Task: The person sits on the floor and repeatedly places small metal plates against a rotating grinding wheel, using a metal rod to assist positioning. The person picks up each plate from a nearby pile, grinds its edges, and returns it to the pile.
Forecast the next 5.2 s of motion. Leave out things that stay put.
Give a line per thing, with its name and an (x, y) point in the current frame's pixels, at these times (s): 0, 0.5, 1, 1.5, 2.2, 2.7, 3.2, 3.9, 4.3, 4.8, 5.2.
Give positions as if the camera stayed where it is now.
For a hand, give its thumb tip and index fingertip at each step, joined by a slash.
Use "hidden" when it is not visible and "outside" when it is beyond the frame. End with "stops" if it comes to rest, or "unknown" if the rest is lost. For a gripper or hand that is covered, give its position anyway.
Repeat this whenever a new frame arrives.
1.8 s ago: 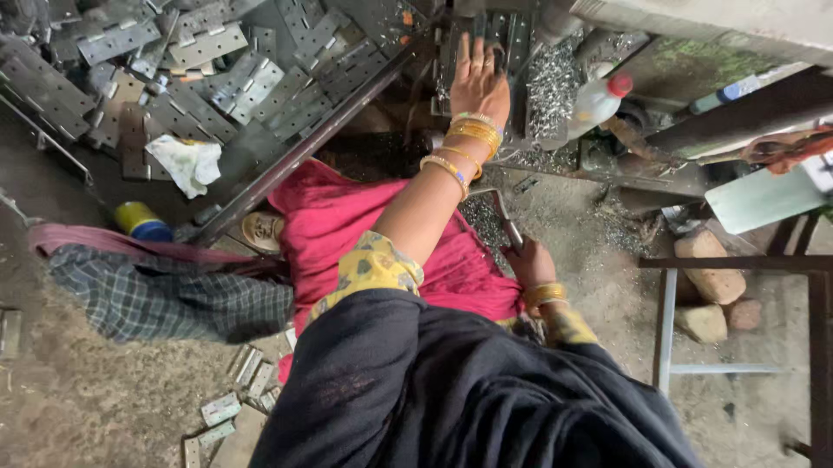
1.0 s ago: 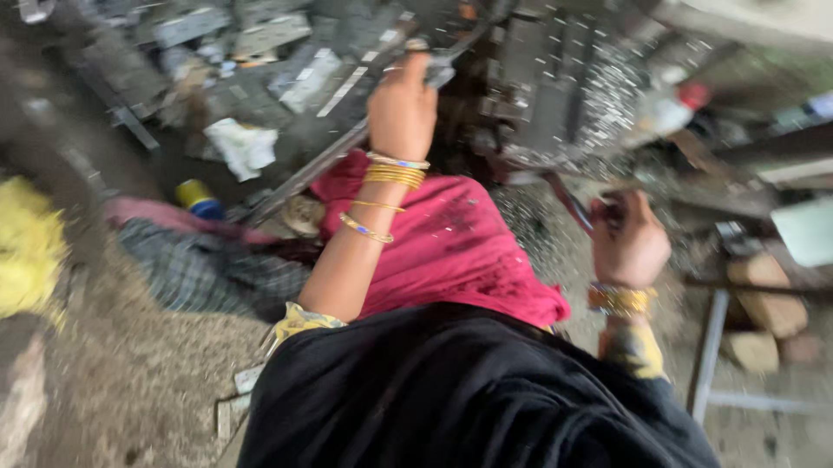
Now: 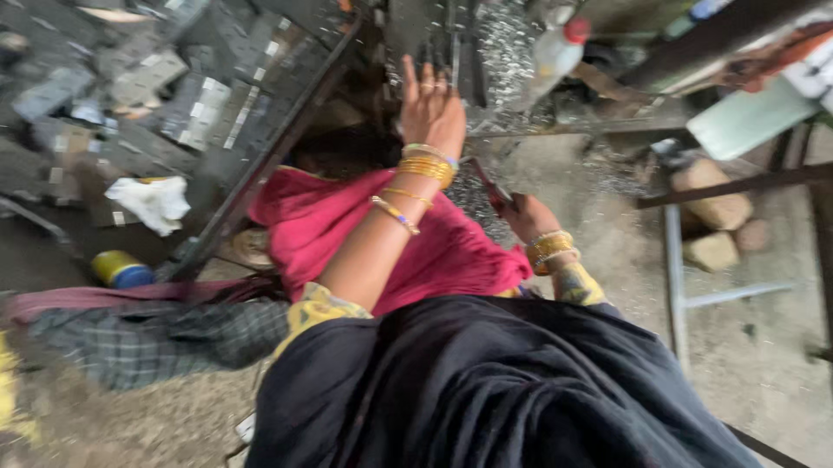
bent metal lever handle: (492, 190) (486, 197) (483, 187) (486, 223) (492, 197) (492, 179) (490, 181) (481, 207) (479, 210) (537, 186) (537, 186)
steel hinge with holes: (450, 55) (441, 55) (440, 41) (438, 40) (454, 72) (444, 90) (443, 56) (431, 39) (404, 35) hidden hidden
left hand: (458, 109)/(451, 88) (445, 103)/(437, 92) (439, 93)/(432, 88) (444, 79)/(443, 64) (467, 111)/(467, 101) (453, 128)/(443, 118) (451, 106)/(441, 96) (439, 88)/(430, 59) (417, 82)/(412, 54) (281, 133)/(263, 110) (246, 143)/(215, 120)
right hand: (506, 214)/(511, 216) (498, 206)/(510, 217) (494, 218)/(508, 226) (487, 227)/(500, 228) (491, 205)/(511, 195) (499, 199)/(521, 189) (498, 209)/(521, 205) (476, 227)/(494, 230) (472, 232)/(483, 229) (570, 248)/(566, 235) (561, 285)/(564, 264)

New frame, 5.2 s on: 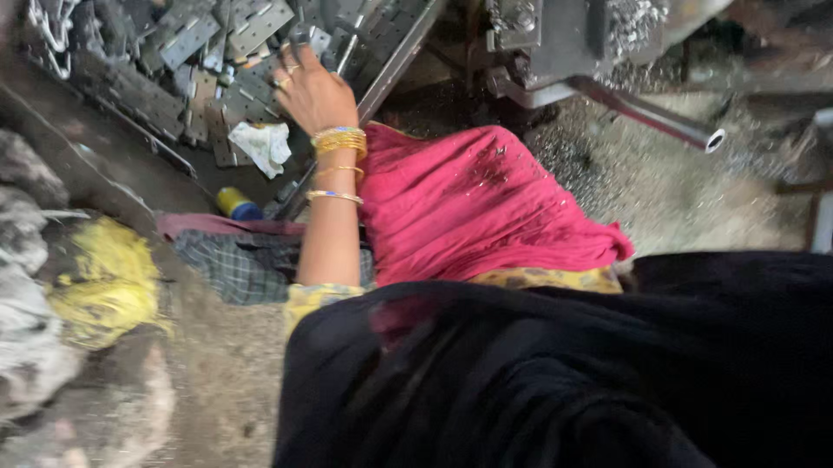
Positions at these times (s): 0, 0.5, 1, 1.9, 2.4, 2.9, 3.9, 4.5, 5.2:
bent metal lever handle: (638, 110) (638, 110) (638, 110) (573, 136) (555, 172) (564, 166) (563, 146) (566, 144) (570, 161)
steel hinge with holes: hidden hidden (239, 91) (528, 47) outside outside (518, 57) (528, 54) outside
left hand: (319, 74)/(293, 47) (304, 103)/(291, 100) (281, 89)/(258, 71) (527, 83)/(522, 66) (538, 61)/(522, 34) (526, 43)/(518, 32) (525, 100)/(526, 81) (523, 85)/(519, 70) (539, 55)/(533, 42)
right hand: (640, 244)/(649, 221) (606, 194)/(630, 161) (610, 192)/(651, 152) (593, 155)/(613, 158) (555, 198)/(574, 194) (568, 197)/(583, 194) (581, 171)/(595, 173) (581, 163)/(602, 164) (574, 199)/(594, 192)

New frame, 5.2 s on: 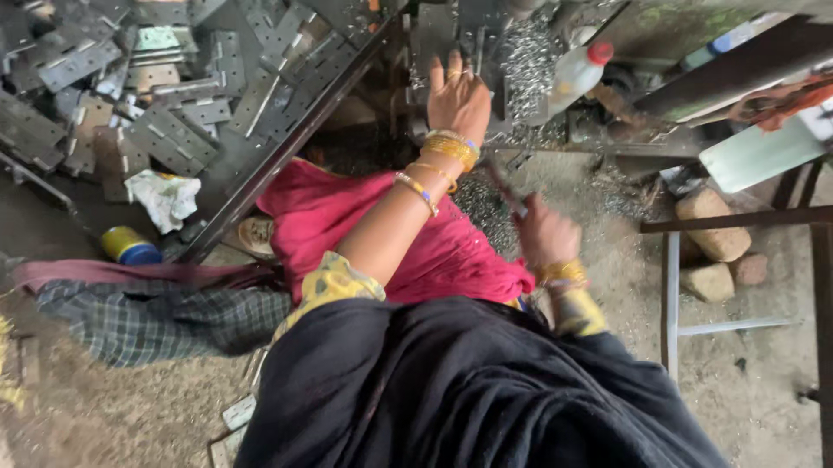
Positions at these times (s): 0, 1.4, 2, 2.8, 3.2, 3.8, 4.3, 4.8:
bent metal lever handle: (508, 195) (501, 214) (495, 199) (500, 208) (498, 207) (496, 206) (504, 195) (499, 189)
steel hinge with holes: hidden (241, 93) (421, 86) (464, 65) (464, 59) (459, 43) (473, 35) (467, 27)
left hand: (474, 103)/(468, 92) (254, 104)/(237, 91) (434, 92)/(437, 86) (469, 107)/(463, 94) (472, 93)/(463, 76) (462, 85)/(459, 71) (465, 70)/(461, 57) (463, 74)/(462, 59)
right hand: (514, 229)/(530, 222) (502, 236)/(519, 224) (503, 224)/(513, 216) (504, 227)/(519, 220) (505, 229)/(520, 222) (505, 231)/(522, 221) (510, 217)/(527, 217) (506, 214)/(522, 212)

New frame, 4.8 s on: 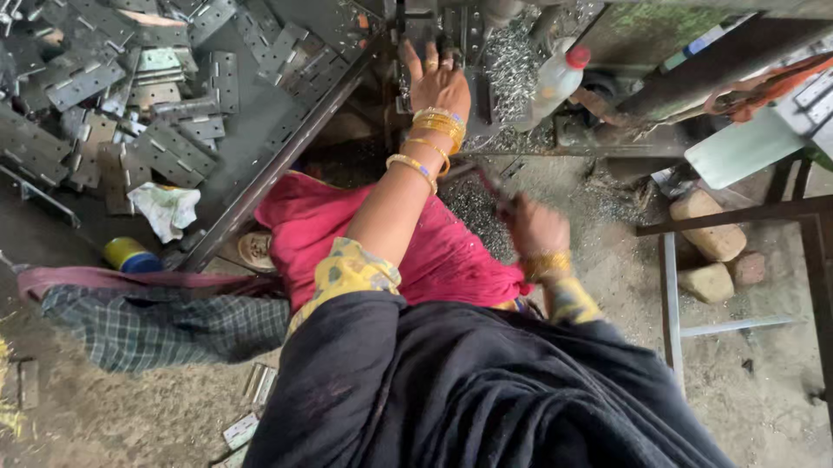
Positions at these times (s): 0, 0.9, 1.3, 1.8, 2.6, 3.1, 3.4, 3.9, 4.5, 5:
bent metal lever handle: (495, 192) (502, 183) (498, 174) (504, 181) (502, 196) (493, 195) (500, 203) (503, 198) (511, 172) (504, 186)
steel hinge with holes: (457, 35) (471, 72) (455, 82) (456, 77) (458, 67) (455, 47) (456, 45) (319, 59) hidden hidden
left hand: (454, 80)/(453, 66) (487, 103)/(484, 95) (459, 114)/(453, 106) (455, 115)/(453, 106) (455, 96)/(452, 92) (454, 86)/(450, 86) (452, 79)/(447, 67) (357, 91)/(345, 66) (312, 76)/(305, 86) (477, 136)/(473, 113)
right hand: (503, 217)/(519, 214) (517, 200)/(521, 191) (525, 198)/(532, 191) (516, 211)/(530, 208) (501, 218)/(518, 217) (506, 219)/(518, 215) (501, 229)/(520, 227) (520, 219)/(535, 219) (520, 194)/(541, 193) (514, 203)/(533, 195)

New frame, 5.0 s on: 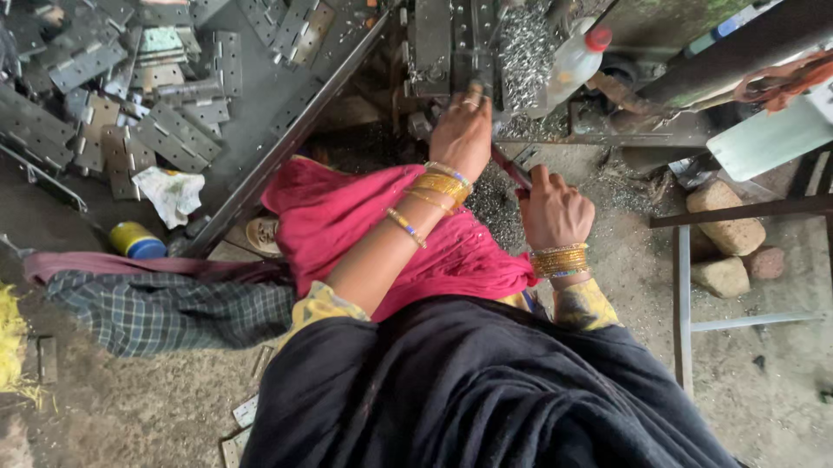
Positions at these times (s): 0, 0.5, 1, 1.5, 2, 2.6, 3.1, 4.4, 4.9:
bent metal lever handle: (512, 170) (509, 185) (507, 198) (512, 181) (507, 176) (507, 169) (509, 168) (498, 196) (496, 185)
steel hinge with holes: (471, 78) (471, 41) (472, 44) (470, 28) (478, 88) (478, 83) (472, 79) (465, 55) (462, 39)
left hand: (486, 118)/(483, 94) (475, 87)/(469, 72) (469, 80)/(466, 67) (471, 72)/(468, 58) (471, 123)/(465, 101) (463, 96)/(459, 86) (480, 123)/(478, 106) (472, 104)/(464, 106) (472, 83)/(464, 84)
right hand: (520, 188)/(541, 181) (511, 211)/(526, 204) (513, 215)/(530, 208) (512, 216)/(529, 214) (522, 195)/(536, 186) (516, 191)/(533, 185) (520, 187)/(537, 185) (499, 215)/(514, 216) (499, 211)/(514, 210)

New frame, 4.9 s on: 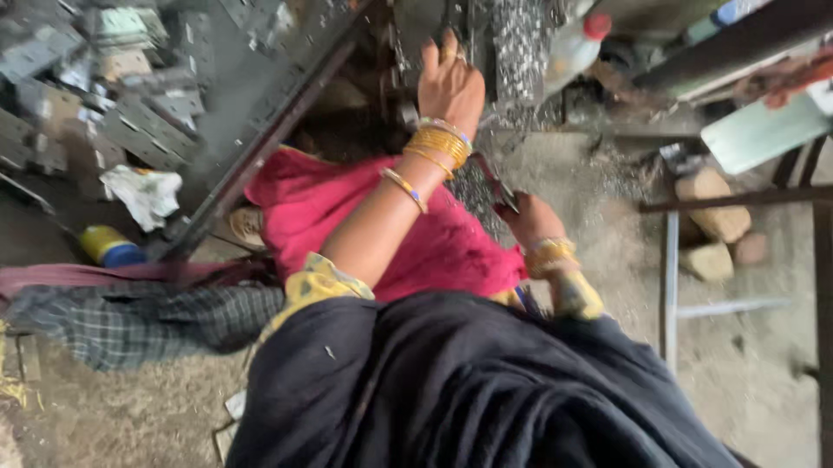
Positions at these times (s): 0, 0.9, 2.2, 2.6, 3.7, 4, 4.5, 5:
bent metal lever handle: (496, 186) (505, 196) (499, 202) (503, 182) (511, 164) (512, 174) (509, 192) (497, 189)
steel hinge with holes: (463, 39) (467, 31) (414, 31) hidden hidden hidden hidden hidden
steel hinge with holes: hidden hidden hidden (300, 96) (453, 82) (471, 80) (469, 52) (463, 38)
left hand: (474, 84)/(465, 84) (467, 78)/(463, 66) (431, 68)/(436, 41) (289, 112)/(285, 93) (452, 106)/(450, 87) (476, 123)/(472, 113) (472, 99)/(468, 87) (467, 80)/(459, 74)
right hand: (499, 212)/(514, 211) (505, 222)/(519, 221) (495, 223)/(510, 211) (522, 186)/(528, 179) (523, 167)/(545, 111) (525, 200)/(544, 192) (513, 215)/(528, 218) (503, 220)/(517, 221)

